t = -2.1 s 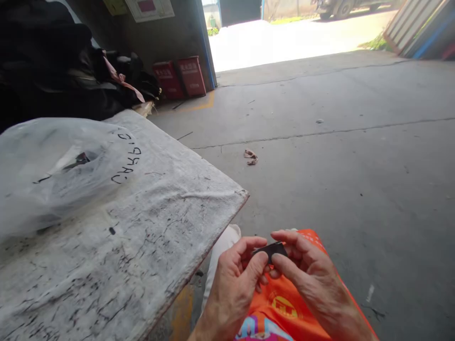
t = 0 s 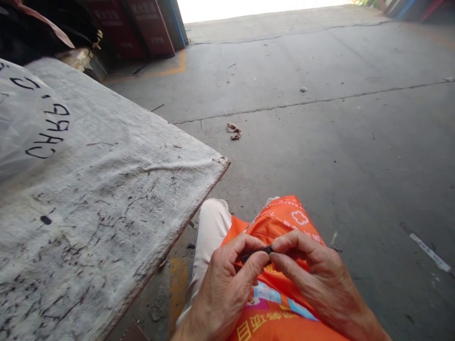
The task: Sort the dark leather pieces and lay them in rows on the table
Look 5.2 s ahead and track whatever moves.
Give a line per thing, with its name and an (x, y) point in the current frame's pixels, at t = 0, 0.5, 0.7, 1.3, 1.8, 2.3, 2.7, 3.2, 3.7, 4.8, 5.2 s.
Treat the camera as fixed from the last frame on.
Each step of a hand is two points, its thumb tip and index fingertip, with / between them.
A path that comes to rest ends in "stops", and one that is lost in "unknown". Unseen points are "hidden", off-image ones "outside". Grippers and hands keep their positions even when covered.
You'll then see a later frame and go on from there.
small dark leather strip: (264, 251) (265, 252) (265, 253) (262, 254) (261, 258) (262, 259) (268, 258) (260, 256) (262, 253) (259, 278) (244, 319)
left hand: (271, 253)/(271, 259) (269, 255)/(271, 260) (269, 257)/(273, 260) (269, 256)/(274, 257) (270, 264)/(273, 265) (271, 263)/(271, 270) (267, 256)/(259, 262) (272, 264)/(263, 255) (265, 253)/(262, 262) (254, 273)/(256, 288) (229, 316)/outside
right hand: (274, 253)/(273, 256) (272, 252)/(272, 255) (274, 253)/(274, 259) (282, 262)/(281, 273) (282, 260)/(279, 269) (274, 255)/(278, 264) (272, 242)/(274, 239) (270, 245)/(282, 271) (265, 248)/(274, 275) (264, 270)/(270, 296) (254, 309)/(262, 327)

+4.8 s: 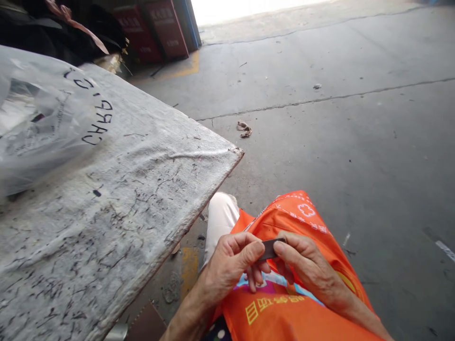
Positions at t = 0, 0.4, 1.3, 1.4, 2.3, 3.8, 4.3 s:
small dark leather strip: (269, 249) (256, 276) (238, 282) (237, 281) (237, 272) (240, 271) (242, 272)
left hand: (265, 242)/(266, 258) (245, 268)/(255, 296) (233, 283)/(234, 298) (232, 283)/(233, 297) (246, 280)/(241, 297) (241, 274)/(244, 278) (239, 272)/(242, 277)
right hand: (274, 243)/(279, 266) (265, 267)/(272, 287) (243, 276)/(248, 293) (242, 273)/(246, 290) (243, 268)/(251, 292) (242, 267)/(239, 275) (245, 254)/(239, 269)

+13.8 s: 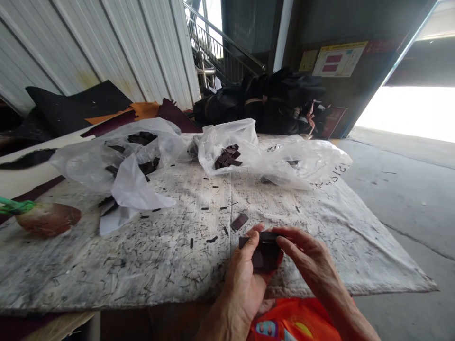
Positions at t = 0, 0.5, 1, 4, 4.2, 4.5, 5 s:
bunch of dark leather pieces: (263, 250) (264, 253) (271, 260) hidden (263, 199) (292, 170) (278, 141)
left hand: (258, 232)/(259, 227) (258, 233)/(261, 230) (270, 247)/(266, 245) unknown
right hand: (278, 238)/(274, 233) (280, 236)/(276, 233) (286, 239)/(282, 251) (292, 193)/(289, 190) (296, 185)/(293, 175) (302, 189)/(295, 194) (303, 195)/(304, 201)

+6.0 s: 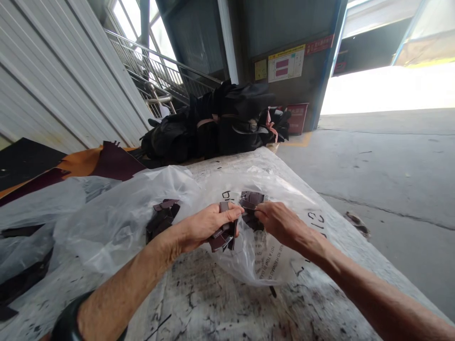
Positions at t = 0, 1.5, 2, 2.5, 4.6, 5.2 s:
bunch of dark leather pieces: (225, 230) (219, 239) (219, 246) (223, 245) hidden hidden
small stack of dark leather pieces: (252, 208) (253, 217) (258, 233) (257, 232) hidden hidden
small clear plastic bag of brown leather pieces: (135, 218) (135, 218) (135, 218) (135, 218) (154, 221) (157, 226)
left hand: (244, 210)/(247, 213) (239, 219)/(244, 228) (242, 222)/(241, 234) (241, 222)/(242, 231) unknown
right hand: (258, 215)/(259, 225) (251, 205)/(254, 208) (271, 232)/(258, 227) (275, 238)/(256, 227) (165, 243)/(158, 212) (169, 235)/(164, 241)

